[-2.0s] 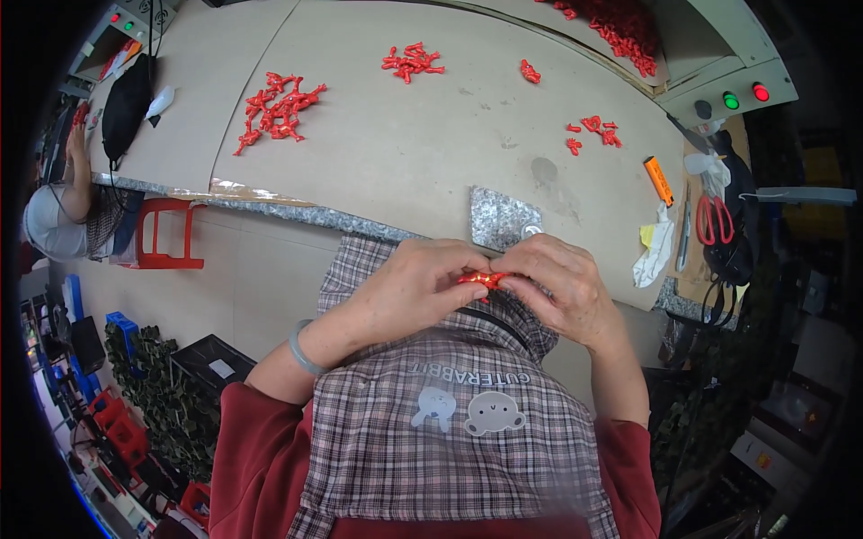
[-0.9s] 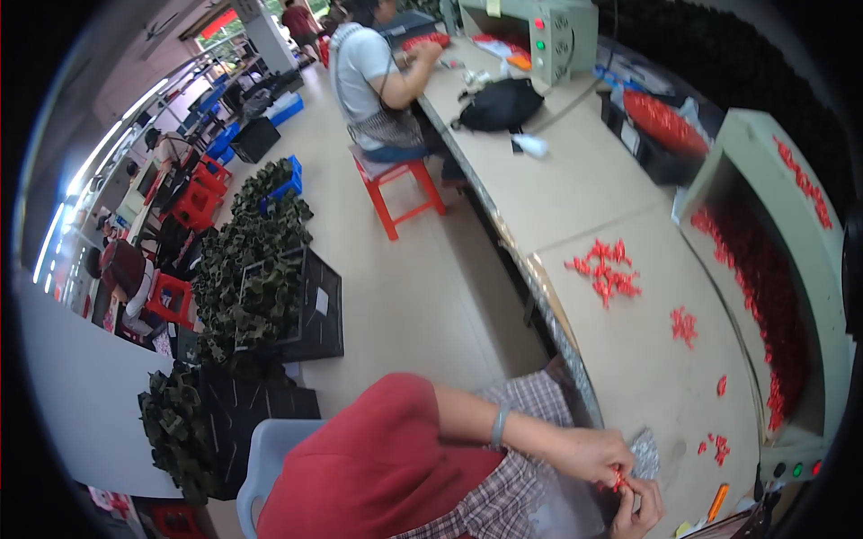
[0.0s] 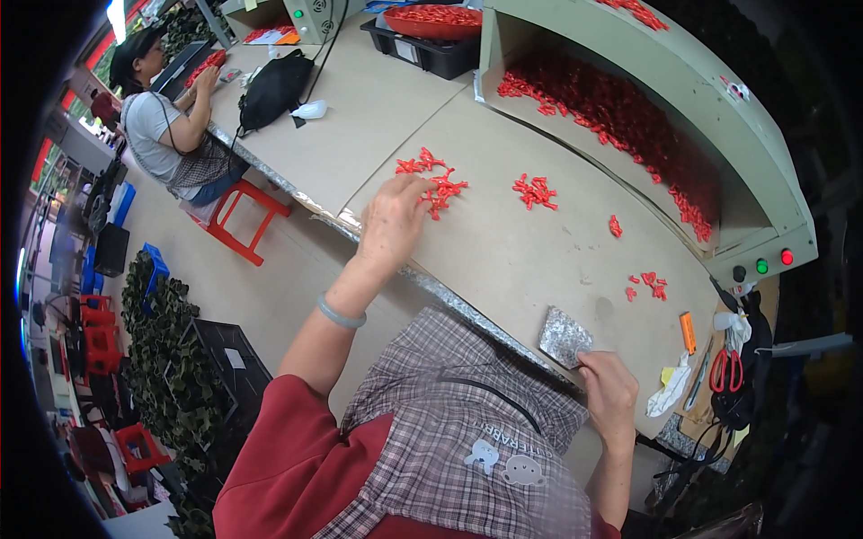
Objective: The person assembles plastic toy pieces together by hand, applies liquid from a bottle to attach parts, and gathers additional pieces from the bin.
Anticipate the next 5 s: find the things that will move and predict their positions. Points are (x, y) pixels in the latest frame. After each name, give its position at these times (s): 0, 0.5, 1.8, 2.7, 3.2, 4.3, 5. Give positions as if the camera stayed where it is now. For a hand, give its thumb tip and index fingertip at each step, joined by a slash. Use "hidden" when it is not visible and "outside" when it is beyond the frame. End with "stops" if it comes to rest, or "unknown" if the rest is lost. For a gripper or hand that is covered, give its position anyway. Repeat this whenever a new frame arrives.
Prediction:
red plastic toy body: (615, 226) (615, 226) (571, 264) (567, 326) (559, 333) (555, 340) (561, 351)
small red plastic toy limb: (630, 295) (630, 295) (628, 296) (615, 344) (600, 359) (589, 356) (590, 360)
left hand: (424, 200)/(428, 186) (527, 216)/(537, 203) (567, 267)/(571, 257) (554, 327)/(559, 315) (551, 340)/(562, 323) (547, 344)/(557, 337) (553, 357)/(564, 347)
right hand: (588, 367)/(585, 355) (616, 360)/(617, 350) (634, 293)/(637, 285) (616, 348)/(613, 339) (600, 361)/(600, 353) (594, 361)/(596, 352) (593, 364)/(592, 354)

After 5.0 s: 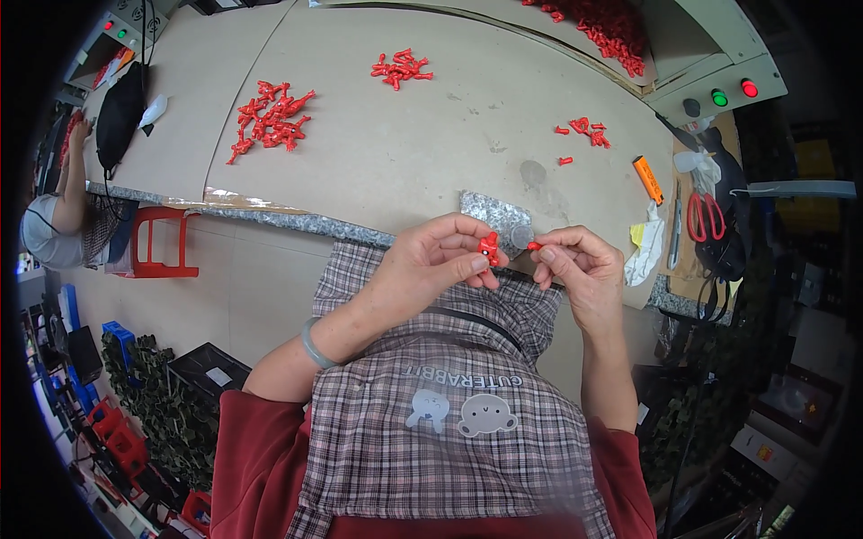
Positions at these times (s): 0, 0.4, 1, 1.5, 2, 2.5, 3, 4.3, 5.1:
red plastic toy body: (489, 248) (491, 253) (496, 258) (494, 256) (491, 265) (489, 271) (490, 268) (399, 200) (428, 222)
small red plastic toy limb: (534, 247) (518, 259) (509, 269) (510, 265) (501, 275) (498, 282) (499, 279) hidden hidden
small red plastic toy limb: hidden hidden hidden hidden hidden hidden hidden (440, 93) (522, 160)
left hand: (484, 257)/(496, 238) (486, 264)/(498, 242) (489, 267)/(500, 246) (490, 266)/(496, 246) (487, 270)/(494, 249) (485, 271)/(493, 255) (487, 270)/(494, 255) (395, 214)/(394, 188) (434, 239)/(450, 207)
right hand: (541, 249)/(537, 236) (528, 266)/(521, 249) (517, 271)/(510, 256) (512, 267)/(516, 253) (500, 277)/(509, 268) (496, 285)/(507, 275) (495, 282)/(508, 271) (449, 94)/(449, 86) (529, 166)/(523, 158)

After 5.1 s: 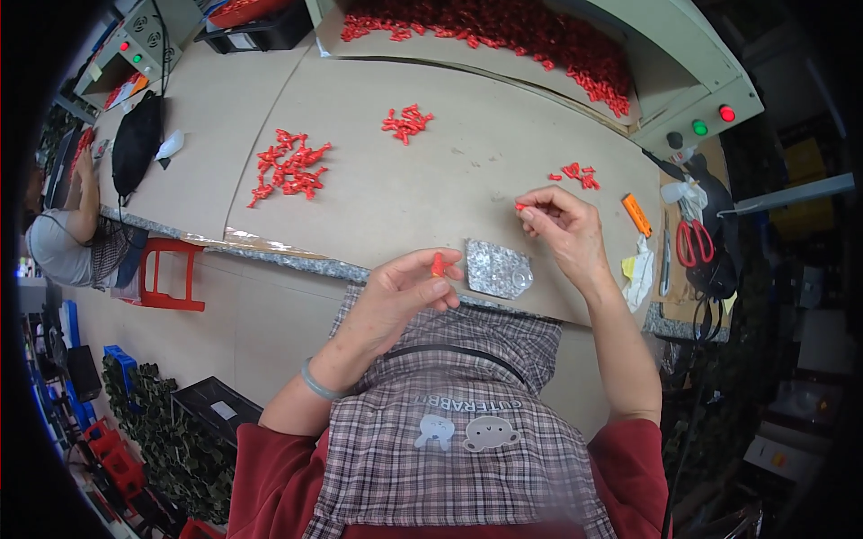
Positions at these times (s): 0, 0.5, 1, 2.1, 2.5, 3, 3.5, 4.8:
red plastic toy body: (438, 267) (456, 278) (458, 285) (464, 285) (464, 286) (464, 286) (469, 287) (492, 303)
small red plastic toy limb: (520, 208) (547, 274) (545, 278) (534, 280) (531, 280) (532, 282) (539, 281) (504, 310)
left hand: (444, 282)/(457, 253) (461, 285)/(470, 273) (464, 293)/(471, 282) (464, 290)/(479, 276) (467, 292)/(480, 280) (466, 291)/(479, 280) (470, 295)/(480, 275) (484, 312)/(500, 290)
right hand: (526, 212)/(521, 205) (550, 278)/(546, 265) (548, 281)/(548, 272) (542, 280)/(537, 275) (540, 279)/(534, 274) (543, 281)/(535, 274) (546, 283)/(543, 275) (504, 314)/(509, 307)

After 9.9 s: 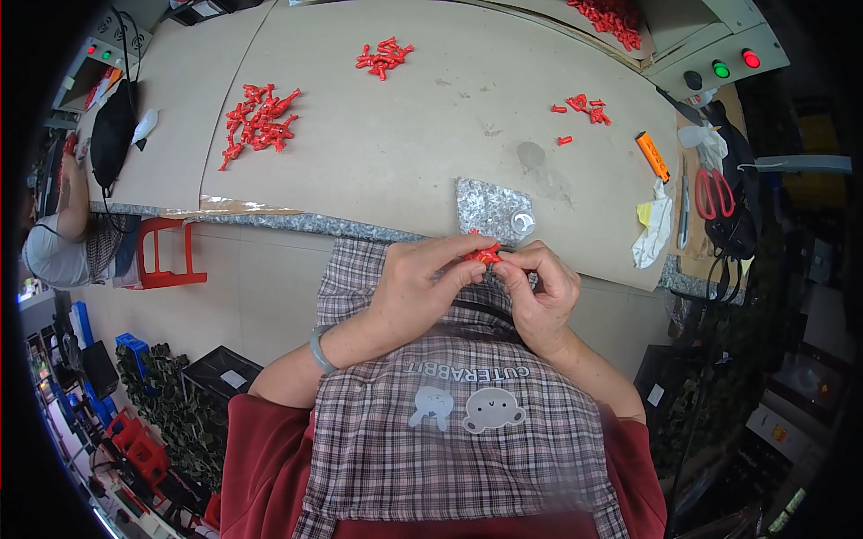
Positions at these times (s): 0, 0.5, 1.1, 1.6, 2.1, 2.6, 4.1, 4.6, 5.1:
red plastic toy body: (485, 255) (487, 254) (486, 254) (487, 254) (483, 254) (475, 231) hidden hidden hidden
left hand: (475, 261)/(487, 238) (477, 259)/(488, 237) (480, 262)/(490, 238) (480, 263)/(489, 237) (485, 270)/(494, 238) (465, 240)/(481, 219) (349, 75)/(351, 56) (480, 75)/(489, 57) (481, 79)/(490, 63)
right hand: (494, 261)/(503, 259) (495, 261)/(503, 258) (495, 261)/(503, 258) (495, 261)/(504, 259) (493, 266)/(508, 259) (510, 258)/(530, 233) (581, 209)/(582, 201) (545, 18)/(550, 2) outside

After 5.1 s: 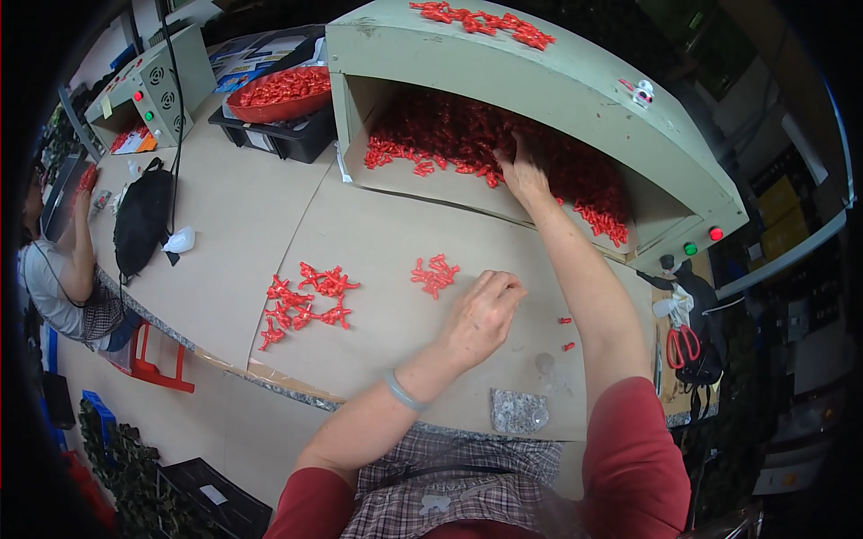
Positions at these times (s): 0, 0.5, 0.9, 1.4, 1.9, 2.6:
left hand: (510, 303)/(519, 292) (513, 317)/(526, 302) (515, 317)/(528, 304) (514, 316)/(526, 303) (516, 315)/(528, 302) (468, 264)/(482, 251)
right hand: (493, 152)/(512, 131) (491, 133)/(502, 108) (487, 133)/(503, 121) (494, 124)/(506, 124) (525, 112)/(527, 109) (536, 166)/(529, 190)

